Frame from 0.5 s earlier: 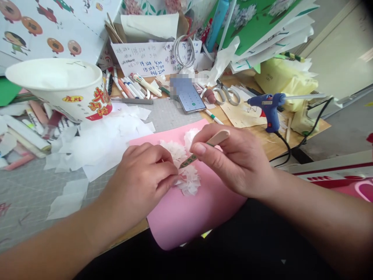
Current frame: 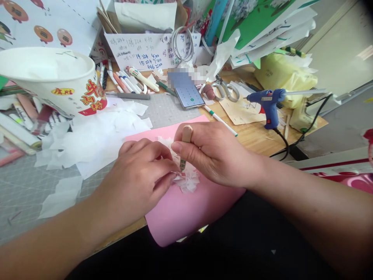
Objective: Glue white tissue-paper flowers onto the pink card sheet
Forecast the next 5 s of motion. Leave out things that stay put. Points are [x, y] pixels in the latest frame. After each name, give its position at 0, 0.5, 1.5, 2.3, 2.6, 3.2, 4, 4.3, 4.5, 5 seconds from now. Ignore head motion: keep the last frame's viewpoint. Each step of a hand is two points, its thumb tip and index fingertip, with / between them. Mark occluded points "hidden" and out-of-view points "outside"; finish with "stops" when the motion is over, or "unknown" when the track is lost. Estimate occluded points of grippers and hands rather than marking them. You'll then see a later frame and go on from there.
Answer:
pointed wooden craft stick: [185, 149] [179, 151] [207, 145] [218, 151] [215, 157] [217, 152] [213, 155] [221, 151] [221, 157] [224, 152]
left hand: [173, 166]/[178, 174] [173, 183]/[175, 179] [172, 180]/[185, 175] [174, 182]/[180, 177] [175, 183]/[179, 180] [175, 186]/[180, 179] [174, 187]/[183, 181] [173, 188]/[183, 182] [176, 190]/[179, 186] [40, 123]/[56, 128]
right hand: [168, 143]/[185, 157] [161, 147]/[180, 156] [196, 141]/[220, 159] [206, 150]/[224, 168] [203, 159]/[222, 176] [207, 152]/[221, 169] [203, 159]/[213, 174] [211, 152]/[224, 169] [213, 157]/[231, 174] [212, 153]/[212, 165]

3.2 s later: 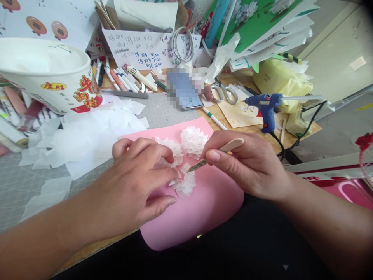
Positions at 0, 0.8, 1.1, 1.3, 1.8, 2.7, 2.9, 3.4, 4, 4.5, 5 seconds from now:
pointed wooden craft stick: [214, 156] [210, 159] [219, 155] [218, 160] [221, 156] [221, 158] [224, 161] [220, 156] [205, 153] [193, 150] [198, 143]
small white tissue-paper piece: hidden hidden hidden hidden hidden hidden [66, 134] [172, 169] [183, 176] [182, 177] [180, 174]
left hand: [170, 188]/[176, 181] [169, 190]/[178, 184] [167, 191]/[178, 184] [171, 193]/[174, 188] [26, 119]/[44, 125] [59, 143]/[55, 153] [49, 127]/[49, 137] [167, 162]/[170, 170] [177, 169]/[181, 177] [180, 170]/[176, 174] [173, 165]/[175, 174]
right hand: [203, 155]/[218, 173] [199, 162]/[209, 178] [208, 155]/[221, 173] [210, 161]/[227, 179] [209, 157]/[209, 169] [217, 158]/[206, 170] [216, 157]/[208, 169] [210, 153]/[222, 170] [187, 150]/[211, 168] [181, 140]/[195, 153] [189, 128]/[204, 146]

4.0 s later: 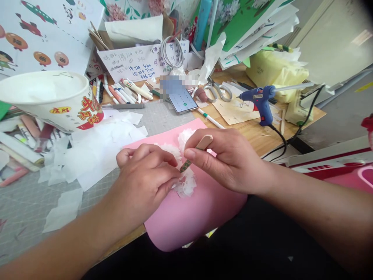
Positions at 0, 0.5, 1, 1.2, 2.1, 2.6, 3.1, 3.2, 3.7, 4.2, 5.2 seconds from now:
pointed wooden craft stick: [195, 155] [187, 153] [190, 146] [199, 146] [208, 153] [214, 155] [219, 156] [219, 156] [229, 152] [213, 158] [233, 159]
small white tissue-paper piece: [182, 178] [182, 179] [180, 177] [176, 174] [176, 174] hidden hidden hidden hidden hidden hidden
small white tissue-paper piece: hidden hidden hidden hidden hidden [84, 170] [82, 154] [99, 145] [184, 174] [190, 182] [186, 178]
left hand: [176, 172]/[182, 180] [179, 173]/[177, 177] [172, 169]/[176, 177] [165, 167]/[168, 174] unknown
right hand: [177, 155]/[204, 168] [175, 145]/[189, 156] [180, 133]/[197, 148] [180, 136]/[204, 150] [199, 147]/[221, 166] [207, 150]/[213, 169] [210, 150]/[215, 169] [207, 152]/[214, 169] [219, 149]/[235, 167] [199, 157]/[226, 173] [213, 163]/[232, 184]

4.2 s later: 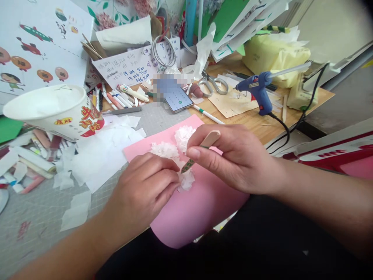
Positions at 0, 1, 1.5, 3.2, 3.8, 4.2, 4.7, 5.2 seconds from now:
pointed wooden craft stick: [200, 152] [218, 152] [205, 162] [205, 151] [209, 155] [213, 156] [216, 171] [221, 179]
small white tissue-paper piece: hidden hidden hidden hidden [87, 170] [164, 163] [181, 175] [186, 179]
left hand: [176, 176]/[179, 183] [171, 178]/[179, 183] [170, 182]/[181, 184] unknown
right hand: [183, 153]/[215, 167] [200, 158]/[219, 177] [191, 167]/[211, 180] [194, 154]/[201, 168] [199, 156]/[198, 167] [203, 157]/[210, 170] [206, 179]/[209, 187] [210, 190]/[209, 195]

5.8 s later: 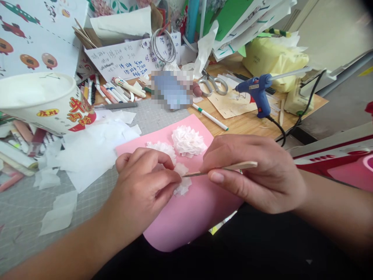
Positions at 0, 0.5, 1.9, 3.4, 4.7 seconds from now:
pointed wooden craft stick: [220, 170] [201, 169] [210, 168] hidden [214, 169]
small white tissue-paper piece: [183, 182] [176, 179] [173, 182] hidden hidden
small white tissue-paper piece: hidden hidden hidden [70, 168] [178, 182]
left hand: [173, 173]/[179, 182] [160, 171]/[166, 177] [157, 183]/[177, 181] [59, 165]/[60, 175] [166, 182]/[170, 192]
right hand: [207, 174]/[207, 185] [187, 173]/[187, 178] [201, 174]/[201, 184] unknown

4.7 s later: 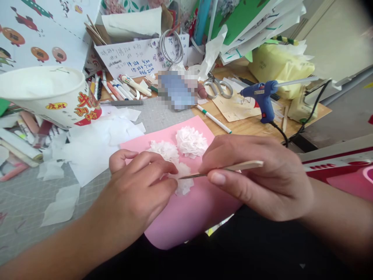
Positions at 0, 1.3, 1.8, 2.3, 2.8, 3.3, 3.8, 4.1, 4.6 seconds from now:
pointed wooden craft stick: [220, 170] [201, 167] [207, 163] [203, 163] [204, 161] [218, 153] [196, 169] [186, 174] [211, 153]
small white tissue-paper piece: hidden hidden hidden [110, 149] [173, 171] [182, 180] [180, 181] [174, 182] [174, 181]
left hand: [169, 181]/[172, 191] [162, 181]/[179, 192] [82, 137]/[92, 140] [110, 148]/[114, 145] [151, 165]/[155, 176] [168, 175]/[174, 187] [165, 174]/[173, 183] [156, 169]/[168, 177] [146, 166]/[160, 174]
right hand: [207, 176]/[209, 186] [190, 166]/[199, 180] [196, 160]/[197, 172] [194, 165]/[193, 177] [193, 160]/[197, 170] [201, 154]/[220, 174] [185, 168]/[191, 180] [174, 173]/[183, 187] [195, 148]/[221, 172]

